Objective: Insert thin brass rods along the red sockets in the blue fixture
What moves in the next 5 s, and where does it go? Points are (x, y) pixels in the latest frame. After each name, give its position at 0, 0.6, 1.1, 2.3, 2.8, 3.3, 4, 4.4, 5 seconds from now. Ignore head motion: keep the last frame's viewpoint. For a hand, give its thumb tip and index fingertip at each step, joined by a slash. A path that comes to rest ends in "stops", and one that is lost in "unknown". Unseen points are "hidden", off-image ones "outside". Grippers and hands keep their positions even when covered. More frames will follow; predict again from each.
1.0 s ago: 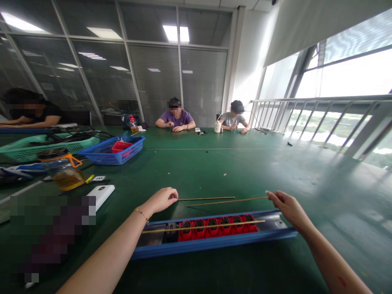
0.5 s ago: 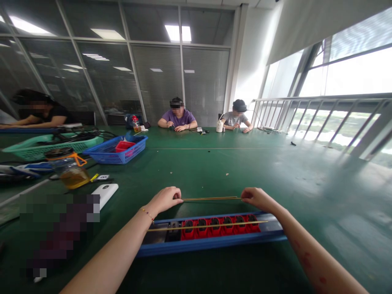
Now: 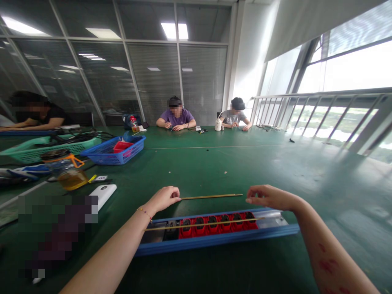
thin brass rod: (210, 196) (210, 196) (210, 196) (210, 196) (208, 196) (202, 197) (206, 193) (208, 213) (208, 216)
thin brass rod: (211, 197) (211, 197) (211, 197) (211, 197) (208, 197) (202, 198) (206, 194) (209, 215) (209, 220)
thin brass rod: (205, 225) (206, 213) (225, 193) (211, 199) (208, 199) (202, 199) (206, 195) (209, 217) (209, 222)
left hand: (182, 199)/(178, 200) (182, 199)/(179, 200) (183, 198)/(179, 200) (182, 200)/(179, 201) (182, 200)/(179, 201) (168, 204)/(173, 199) (169, 199)/(169, 200) (172, 214)/(169, 220) (174, 219)/(174, 223)
right hand: (249, 201)/(248, 201) (259, 193)/(256, 198) (263, 184)/(260, 188) (241, 200)/(237, 195) (236, 201)/(233, 196) (233, 198)/(226, 194) (244, 194)/(240, 197) (250, 210)/(247, 212) (247, 212)/(248, 213)

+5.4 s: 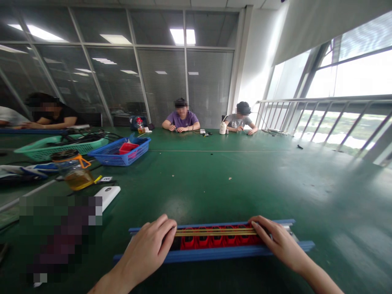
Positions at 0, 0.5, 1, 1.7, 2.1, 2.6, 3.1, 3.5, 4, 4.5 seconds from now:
thin brass rod: (213, 229) (212, 230) (209, 225) (211, 201) (215, 205) (214, 208) stops
thin brass rod: (213, 233) (212, 234) (210, 235) (210, 235) (210, 235) (209, 236) (207, 235) (214, 209) (210, 209) (211, 208)
left hand: (175, 231)/(179, 231) (175, 230)/(177, 234) (178, 230)/(177, 238) (182, 201)/(180, 205) (187, 204)/(185, 206) (185, 207)/(184, 208) (186, 207)/(184, 208) (184, 194)/(183, 202) (190, 212)/(189, 208) (189, 207)/(188, 208)
right hand: (254, 226)/(249, 227) (255, 228)/(249, 224) (253, 218)/(249, 218) (242, 204)/(240, 203) (241, 245)/(239, 239) (242, 236)/(236, 234) (242, 230)/(242, 237) (255, 210)/(253, 217) (237, 208)/(232, 209) (237, 204)/(229, 205)

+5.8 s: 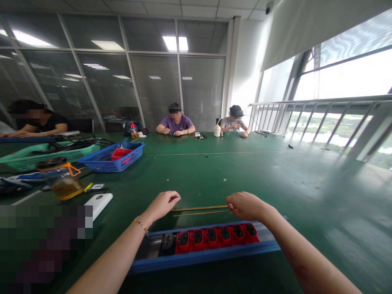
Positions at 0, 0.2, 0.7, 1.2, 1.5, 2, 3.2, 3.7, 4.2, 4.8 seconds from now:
thin brass rod: (207, 207) (207, 207) (207, 207) (203, 209) (199, 193) (199, 195) (208, 202) (207, 216) (207, 229) (206, 229)
thin brass rod: (207, 208) (207, 208) (207, 208) (203, 211) (200, 194) (201, 196) (209, 205) (208, 219) (207, 232) (207, 233)
thin brass rod: (206, 212) (204, 212) (203, 211) (203, 212) (200, 194) (202, 200) (209, 208) (208, 221) (207, 235) (207, 235)
left hand: (181, 199)/(181, 203) (181, 201)/(180, 203) (178, 213)/(180, 208) (173, 213)/(177, 215) (176, 196)/(179, 197) (168, 203)/(174, 201) (170, 207)/(171, 214) (173, 220)/(170, 225) (170, 237)/(167, 238) (168, 234)/(162, 239)
right hand: (235, 208)/(232, 210) (226, 208)/(224, 209) (228, 212)/(217, 203) (232, 209)/(227, 208) (229, 195)/(222, 194) (241, 196)/(230, 192) (251, 194)/(254, 204) (250, 213)/(259, 223) (249, 225)/(255, 227) (248, 225)/(252, 226)

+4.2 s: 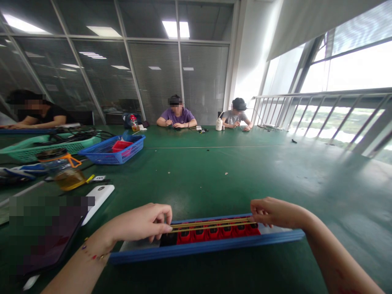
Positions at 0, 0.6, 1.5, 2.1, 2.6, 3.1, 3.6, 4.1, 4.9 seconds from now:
thin brass rod: (209, 221) (208, 221) (202, 216) (198, 191) (207, 196) stops
thin brass rod: (209, 225) (209, 225) (205, 227) (205, 227) (205, 227) (206, 226) (207, 225) (226, 201) (206, 200)
left hand: (172, 228)/(168, 229) (170, 225)/(164, 230) (167, 214)/(165, 222) (161, 189)/(159, 191) (176, 196)/(176, 198) (175, 198)/(176, 200) stops
right hand: (252, 219)/(258, 221) (251, 218)/(255, 220) (247, 222)/(244, 222) (240, 224)/(239, 228) (231, 224)/(234, 231) (228, 230)/(226, 232) (231, 230)/(228, 233) (235, 199)/(233, 203) (219, 202)/(217, 202)

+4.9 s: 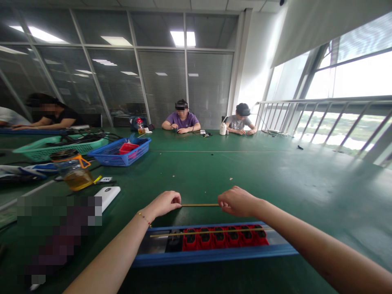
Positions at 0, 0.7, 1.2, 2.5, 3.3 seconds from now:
thin brass rod: (211, 232) (209, 214) (209, 210) (211, 207) (212, 200)
left hand: (182, 205)/(180, 205) (182, 202)/(180, 205) (181, 193)/(180, 199) (171, 199)/(171, 204) (176, 201)/(179, 203)
right hand: (225, 208)/(223, 208) (241, 210)/(240, 215) (228, 207)/(226, 208) (252, 205)/(251, 203) (251, 203)/(246, 204)

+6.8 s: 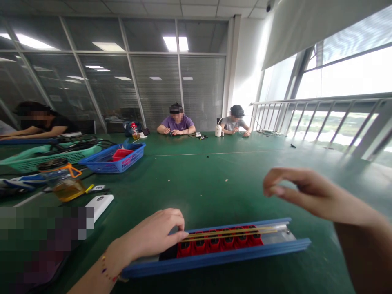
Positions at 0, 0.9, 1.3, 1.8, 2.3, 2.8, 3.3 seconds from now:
thin brass rod: (211, 233) (210, 232) (210, 233) (207, 208) (204, 207) (206, 209) (206, 210)
thin brass rod: (211, 235) (211, 235) (211, 235) (211, 235) (211, 235) (209, 235) (219, 212)
left hand: (186, 233)/(181, 239) (186, 233)/(181, 238) (186, 235)/(179, 238) (179, 210)/(176, 214) (178, 208)/(175, 213) (173, 213)/(175, 217) (173, 215)/(174, 218)
right hand: (261, 202)/(253, 201) (242, 238)/(242, 231) (243, 240)/(243, 231) (247, 226)/(239, 211) (249, 228)/(242, 228) (247, 226)/(248, 234) (261, 208)/(259, 211)

